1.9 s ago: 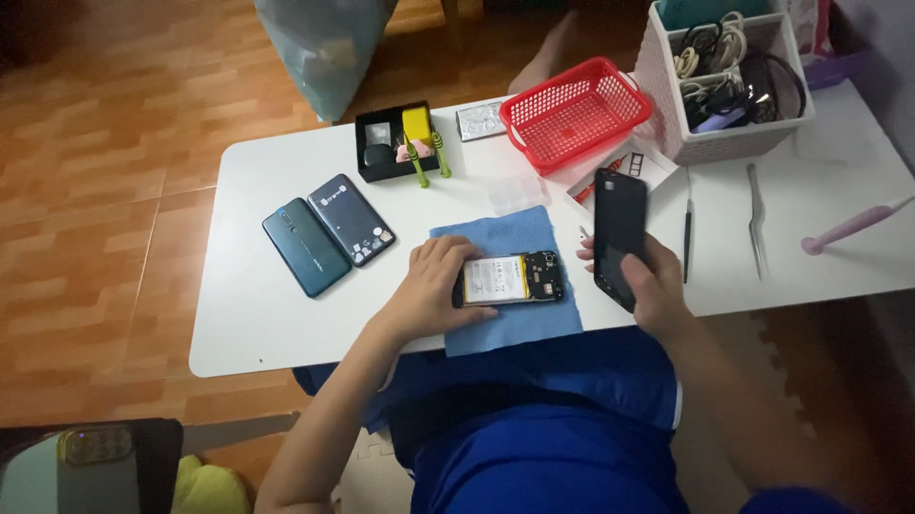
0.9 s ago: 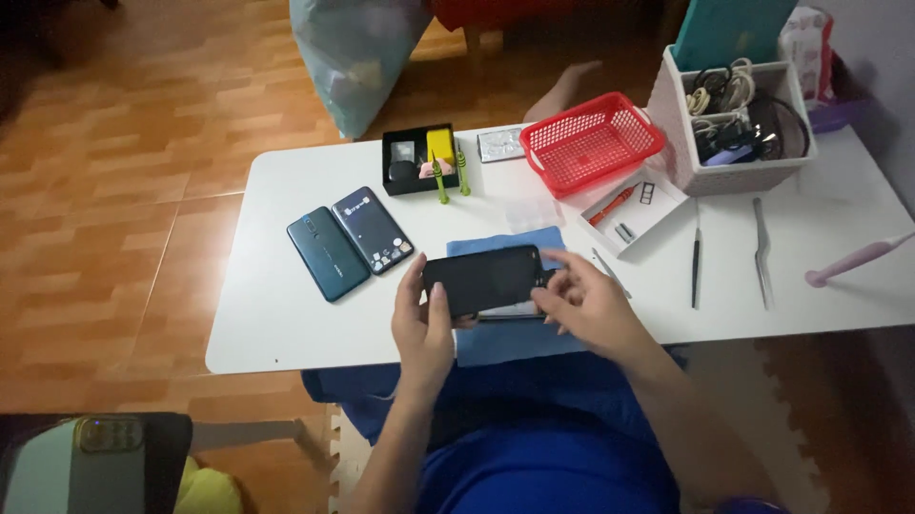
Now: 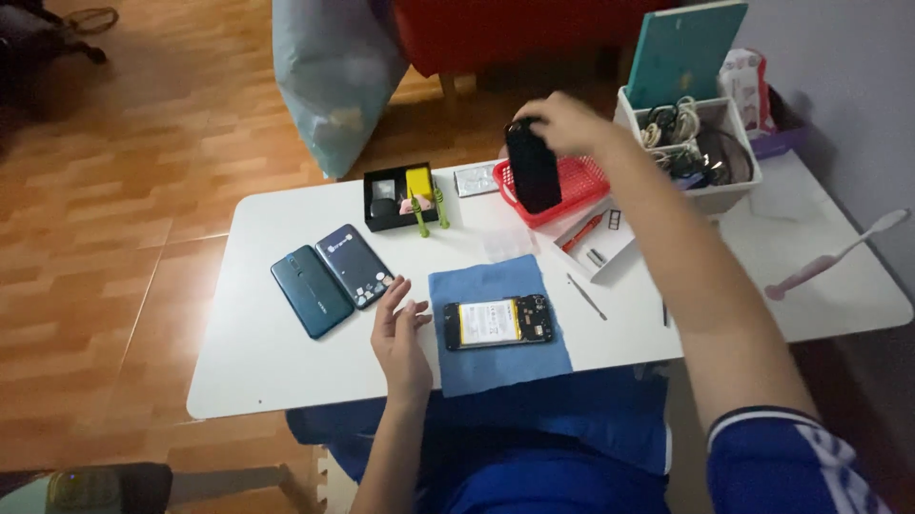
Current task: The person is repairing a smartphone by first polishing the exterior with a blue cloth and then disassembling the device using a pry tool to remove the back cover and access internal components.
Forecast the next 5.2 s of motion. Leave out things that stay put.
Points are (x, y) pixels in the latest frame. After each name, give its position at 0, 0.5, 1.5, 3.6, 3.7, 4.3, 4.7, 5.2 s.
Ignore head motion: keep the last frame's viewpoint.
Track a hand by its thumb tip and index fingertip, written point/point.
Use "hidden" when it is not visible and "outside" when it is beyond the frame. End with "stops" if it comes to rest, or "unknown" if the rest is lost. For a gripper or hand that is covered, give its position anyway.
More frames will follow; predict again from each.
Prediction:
left hand: (409, 305)/(408, 282) (408, 300)/(405, 280) (407, 303)/(408, 284) (409, 303)/(409, 284) (409, 303)/(409, 284) (409, 305)/(410, 286) (487, 335)/(453, 279) (485, 362)/(476, 292)
right hand: (534, 128)/(515, 127) (541, 122)/(524, 103) (587, 125)/(575, 107) (633, 99)/(618, 83) (618, 98)/(603, 86) (570, 163)/(571, 163) (506, 329)/(496, 283) (523, 355)/(501, 292)

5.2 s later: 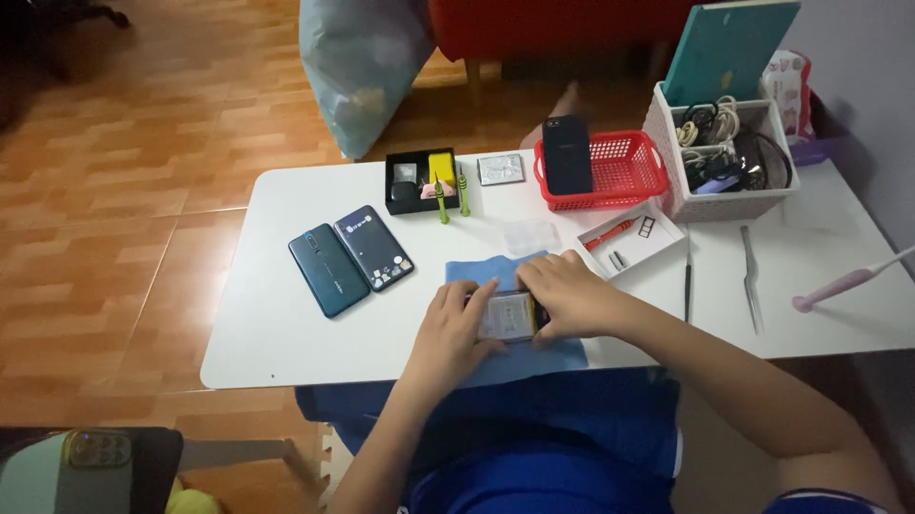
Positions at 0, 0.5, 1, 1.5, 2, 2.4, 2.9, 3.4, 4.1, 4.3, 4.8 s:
opened smartphone with exposed battery: (512, 316) (531, 292) (513, 285) (515, 273) (594, 382) (604, 382) (612, 377) (622, 383) (534, 324) stops
blue cloth: (516, 321) (536, 322) (556, 334) (554, 337) (512, 340) (526, 333) (521, 324) (527, 322) (536, 326) stops
left hand: (498, 352)/(494, 282) (504, 328)/(483, 291) (526, 356)/(501, 304) (522, 364)/(508, 351) (454, 372)/(438, 372) (495, 356)/(514, 342) (502, 364)/(505, 305) (490, 343)/(489, 305) (499, 356)/(482, 297) stops
right hand: (536, 349)/(518, 284) (562, 261)/(554, 255) (524, 213)/(515, 222) (539, 206)/(529, 213) (549, 327)/(550, 340) (548, 320)/(561, 341) (554, 314)/(568, 337) (570, 320)/(583, 344) (504, 270)/(505, 274) (537, 256)/(538, 250) (621, 308)/(630, 303)

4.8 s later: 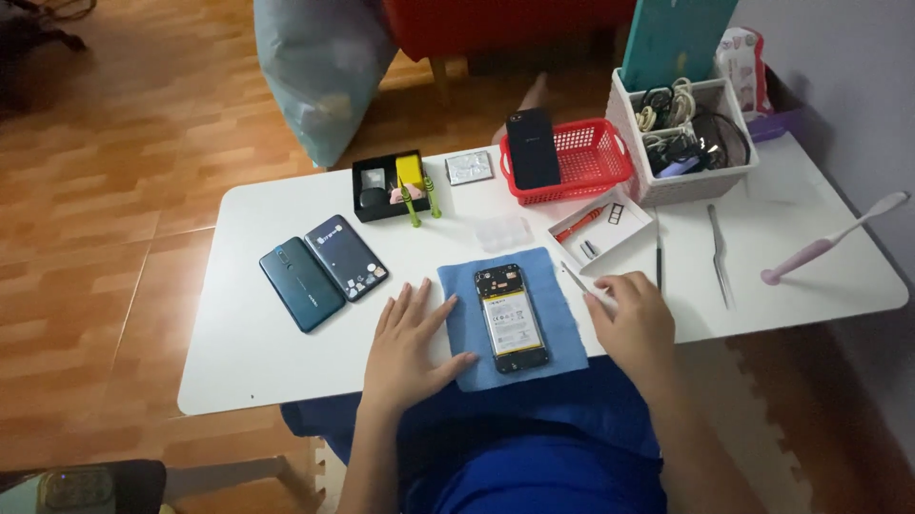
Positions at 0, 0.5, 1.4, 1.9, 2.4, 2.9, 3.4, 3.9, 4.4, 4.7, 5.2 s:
red screwdriver: (580, 224) (580, 224) (580, 224) (580, 224) (556, 230) (487, 206) (461, 238) stops
black-handled craft knife: (659, 260) (670, 267) (680, 272) (641, 270) stops
metal tweezers: (719, 254) (719, 254) (716, 248) (701, 249) stops
left hand: (476, 360)/(454, 299) (474, 356)/(455, 298) (474, 355)/(455, 298) (476, 356)/(455, 298) (470, 353)/(450, 299) (498, 252)/(492, 217) (488, 255)/(472, 254) (489, 255)/(477, 250) (489, 256)/(475, 253) (494, 258)/(474, 253) (491, 260)/(485, 243)
right hand: (595, 293)/(604, 288) (667, 291)/(664, 276) (692, 290)/(691, 283) (569, 241)/(562, 232) (568, 236)/(568, 230) (490, 183)/(486, 158) (446, 222)/(444, 213) stops

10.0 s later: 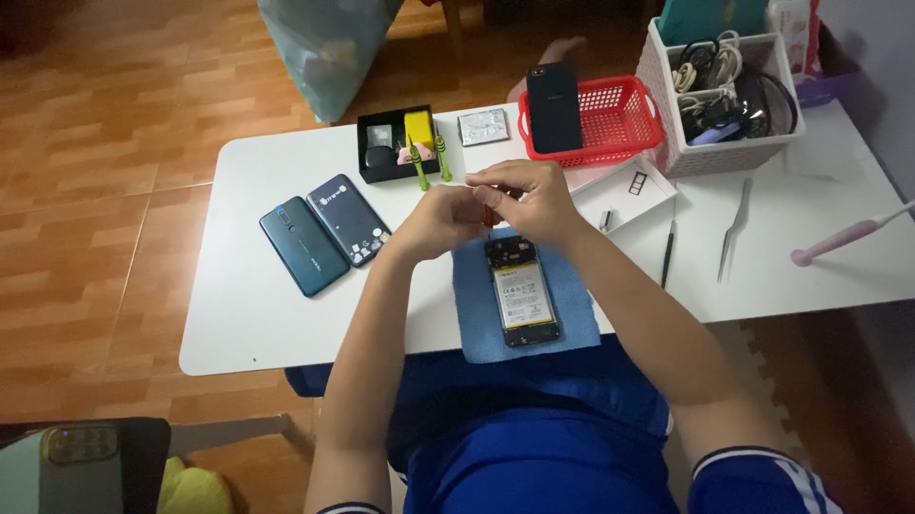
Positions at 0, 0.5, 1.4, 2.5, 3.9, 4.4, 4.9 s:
red screwdriver: (489, 214) (487, 210) (507, 182) (509, 179) (516, 201) stops
left hand: (496, 236)/(503, 211) (508, 234)/(496, 210) (504, 221)/(505, 204) (495, 198)/(500, 197) (496, 209)/(502, 200) (489, 195)/(499, 187) (489, 194)/(497, 188)
right hand: (472, 185)/(465, 180) (473, 185)/(467, 178) (498, 153)/(495, 146) (502, 150)/(498, 142) (500, 150)/(501, 155) (496, 159)/(496, 165) (499, 161)/(499, 165)

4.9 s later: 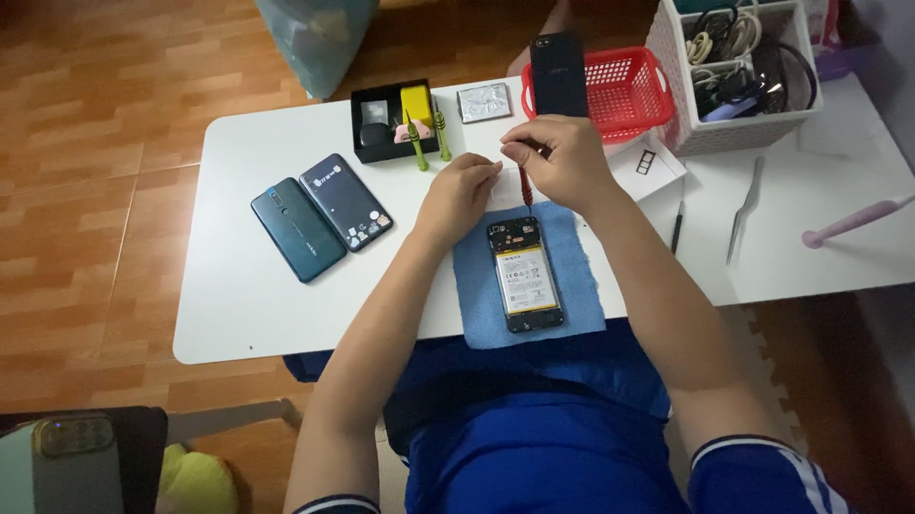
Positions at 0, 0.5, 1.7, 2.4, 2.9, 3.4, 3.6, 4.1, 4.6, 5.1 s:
red screwdriver: (525, 183) (510, 185) (503, 190) stops
left hand: (492, 175)/(500, 169) (493, 176)/(500, 173) (492, 179)/(500, 174) (516, 216)/(507, 201) (521, 216)/(512, 203) (513, 207)/(515, 195) stops
right hand: (503, 139)/(503, 145) (496, 140)/(496, 145) (486, 149)/(491, 153) (485, 179)/(487, 172) (485, 175)/(488, 171) (490, 173)/(490, 164) stops

